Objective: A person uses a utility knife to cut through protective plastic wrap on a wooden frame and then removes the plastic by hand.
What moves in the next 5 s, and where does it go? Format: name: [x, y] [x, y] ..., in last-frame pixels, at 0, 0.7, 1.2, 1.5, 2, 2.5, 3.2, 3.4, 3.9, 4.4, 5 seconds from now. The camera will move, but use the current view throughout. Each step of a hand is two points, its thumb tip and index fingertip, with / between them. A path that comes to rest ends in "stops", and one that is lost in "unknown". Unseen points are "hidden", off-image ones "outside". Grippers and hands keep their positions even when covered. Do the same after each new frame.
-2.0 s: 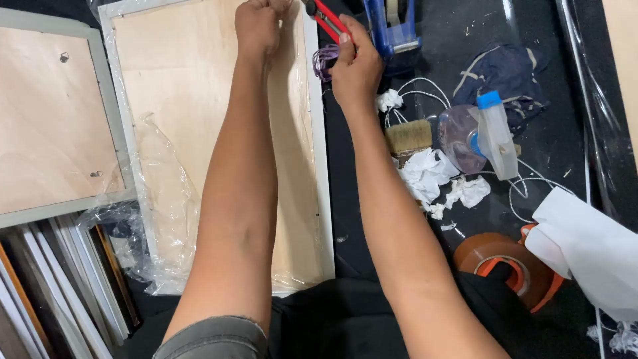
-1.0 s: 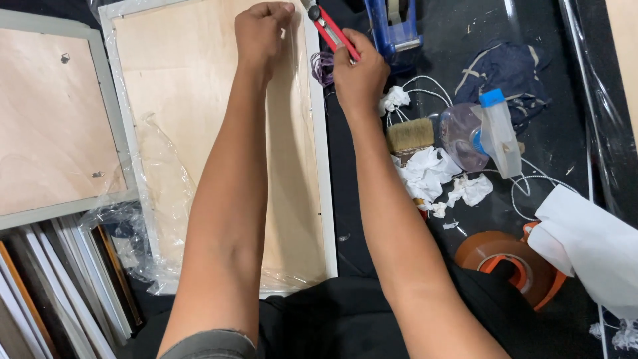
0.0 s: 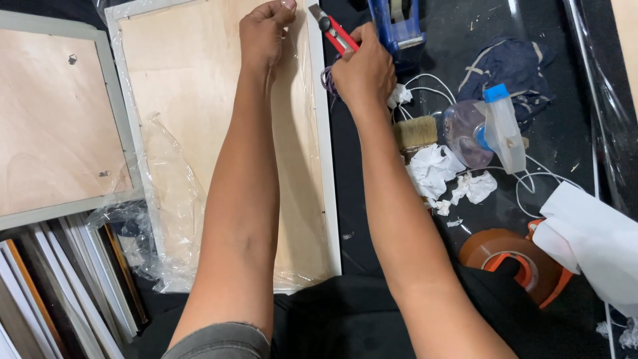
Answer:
red utility knife: [337, 34] [334, 50] [337, 49] [338, 54] [337, 55] [339, 81] [346, 74] [348, 88] [351, 83] [368, 104] [348, 109]
clear plastic wrap: [172, 204] [176, 204] [181, 206] [181, 206] [183, 205] [182, 206] [192, 203] stops
left hand: [291, 5]/[293, 20] [298, 18]/[291, 36] [303, 42]/[306, 46] [302, 41]/[305, 43] [304, 40]/[305, 41] [302, 38]/[305, 39] [309, 71]/[315, 73] [309, 71]/[314, 72] [310, 70]/[312, 70] [308, 69]/[304, 65] [317, 100]/[315, 100]
right hand: [354, 56]/[355, 42] [347, 61]/[354, 46] [350, 54]/[354, 60] [356, 62]/[356, 64] [352, 62]/[353, 63] [362, 85]/[357, 84] [353, 77]/[362, 82] [360, 92]/[364, 92] [358, 87]/[368, 91] [375, 109]/[387, 112] [358, 127]/[353, 108]

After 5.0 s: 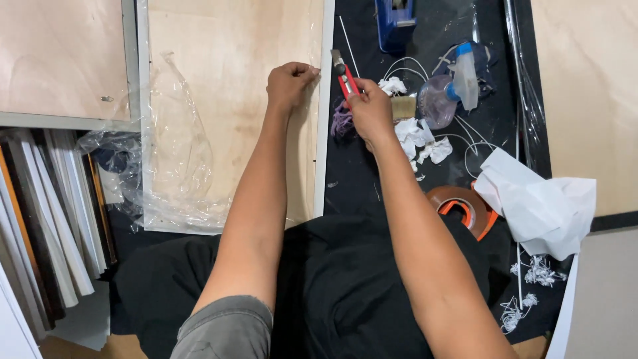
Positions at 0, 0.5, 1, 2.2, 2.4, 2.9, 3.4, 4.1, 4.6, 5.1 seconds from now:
red utility knife: [346, 82] [337, 88] [340, 87] [343, 92] [346, 106] [345, 105] [348, 109] [347, 114] [352, 116] [349, 111]
clear plastic wrap: [176, 152] [180, 155] [182, 156] [185, 152] [186, 150] [186, 149] [188, 151] [192, 152] stops
left hand: [316, 73]/[312, 75] [316, 70]/[312, 74] [317, 69]/[313, 73] [316, 67]/[316, 71] [317, 65]/[315, 69] [317, 65]/[315, 67] [318, 111]/[319, 114] [322, 106]/[323, 109] stops
right hand: [353, 97]/[349, 82] [345, 101]/[343, 90] [353, 99]/[347, 87] [363, 101]/[349, 92] [363, 111]/[352, 108] [364, 110]/[353, 104] [367, 116]/[358, 112] [358, 122]/[355, 116] [366, 119]/[363, 114] [362, 114]/[357, 113]

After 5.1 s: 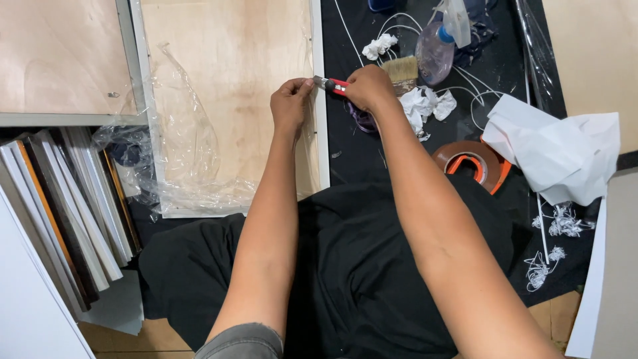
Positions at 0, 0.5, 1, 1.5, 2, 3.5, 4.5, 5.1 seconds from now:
red utility knife: [338, 87] [335, 99] [340, 106] [337, 104] [341, 126] [338, 126] [342, 144] [340, 143]
clear plastic wrap: [184, 140] [183, 139] [183, 136] [183, 140] [179, 142] [190, 138] [179, 142] [164, 149]
left hand: [312, 82]/[310, 85] [312, 78]/[310, 80] [316, 77]/[312, 80] [312, 108]/[311, 109] [312, 105]/[311, 105] [312, 125]/[311, 126] [311, 137]/[292, 137] [280, 179]/[283, 199]
right hand: [351, 89]/[346, 88] [347, 104]/[344, 97] [356, 104]/[353, 102] [346, 112]/[349, 108] [356, 131]/[361, 124] [348, 131]/[350, 127] [351, 153]/[354, 148] [343, 154]/[352, 148]

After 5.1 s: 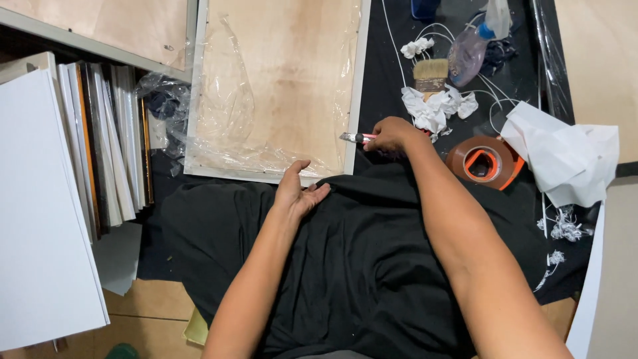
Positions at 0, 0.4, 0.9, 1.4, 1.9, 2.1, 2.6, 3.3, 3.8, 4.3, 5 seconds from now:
red utility knife: [365, 139] [369, 126] [379, 115] [381, 109] [379, 112] [383, 127] [384, 128] [387, 140] [389, 142] [389, 150] [389, 139]
white frame with plywood backing: [279, 56] [278, 54] [283, 47] [292, 46] stops
clear plastic wrap: [221, 108] [221, 108] [221, 108] [250, 87] [262, 86] [258, 88] [259, 90] [259, 87] [261, 90] stops
left hand: [308, 160]/[302, 185] [306, 157]/[307, 163] [345, 144]/[343, 152] [351, 115]/[345, 119] [359, 110]/[353, 113] [359, 109]/[354, 112] [365, 111]/[356, 115] [357, 132]/[352, 132] [360, 132]/[356, 133] [358, 128]/[353, 130] [369, 122]/[353, 125]
right hand: [367, 149]/[374, 145] [371, 138]/[379, 133] [382, 116]/[387, 118] [382, 111]/[388, 115] [378, 112]/[382, 115] [390, 127]/[390, 131] [392, 131]/[390, 134] [383, 142]/[397, 132] [387, 147]/[402, 139] [389, 152]/[399, 145] [387, 141]/[400, 139]

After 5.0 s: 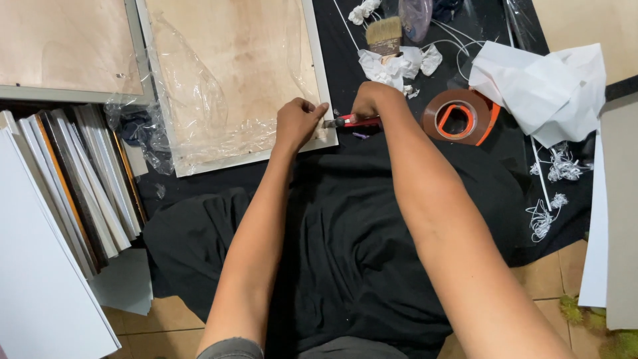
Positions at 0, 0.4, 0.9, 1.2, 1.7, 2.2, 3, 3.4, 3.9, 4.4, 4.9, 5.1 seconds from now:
red utility knife: [350, 121] [351, 124] [341, 125] [321, 106] [295, 71] [332, 65] [332, 78] [362, 80] [353, 107] stops
white frame with plywood backing: [231, 43] [231, 43] [231, 43] [231, 43] [231, 43] [231, 43] [231, 43] [231, 43] [231, 43] [238, 26] [237, 28] [227, 26]
clear plastic wrap: [195, 102] [202, 101] hidden [28, 216] outside outside [52, 192] [42, 213] [17, 234] outside stops
left hand: [325, 107]/[312, 112] [321, 133]/[318, 133] [302, 122]/[300, 122] [211, 115]/[210, 115] [256, 129]/[245, 109] [172, 144]/[164, 162] [185, 143]/[182, 152] [178, 139]/[180, 141] [181, 149]/[193, 156] [182, 149]/[195, 160] [175, 149]/[188, 160] [164, 147]/[178, 157]
right hand: [351, 122]/[365, 116] [351, 126]/[363, 114] [356, 121]/[361, 119] [323, 110]/[344, 112] [308, 75]/[316, 74] [355, 72]/[358, 61] [342, 85]/[348, 79] [385, 86]/[388, 75] [357, 125]/[364, 124] [349, 120]/[372, 109] [353, 105]/[371, 104] [338, 91]/[355, 94]

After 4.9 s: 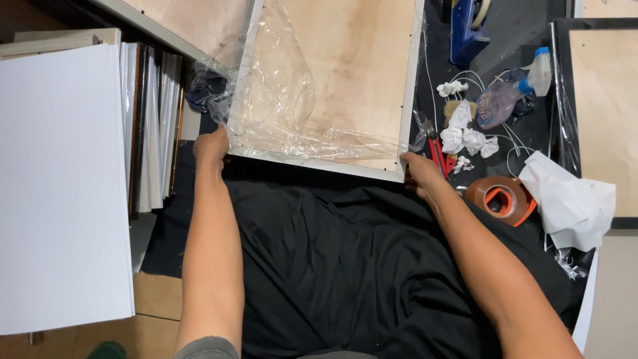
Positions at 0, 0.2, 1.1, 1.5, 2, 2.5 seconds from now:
white frame with plywood backing: [332, 58] [333, 53] [336, 44] [344, 51] [358, 87] [367, 91]
left hand: [218, 126]/[219, 142] [220, 118]/[222, 134] [206, 100]/[217, 91] [195, 102]/[204, 102] [174, 140]/[189, 133] [279, 181]/[272, 160]
right hand: [401, 155]/[408, 161] [406, 137]/[409, 147] [431, 122]/[430, 126] [450, 129]/[444, 146] [481, 183]/[467, 198] [494, 183]/[483, 188]

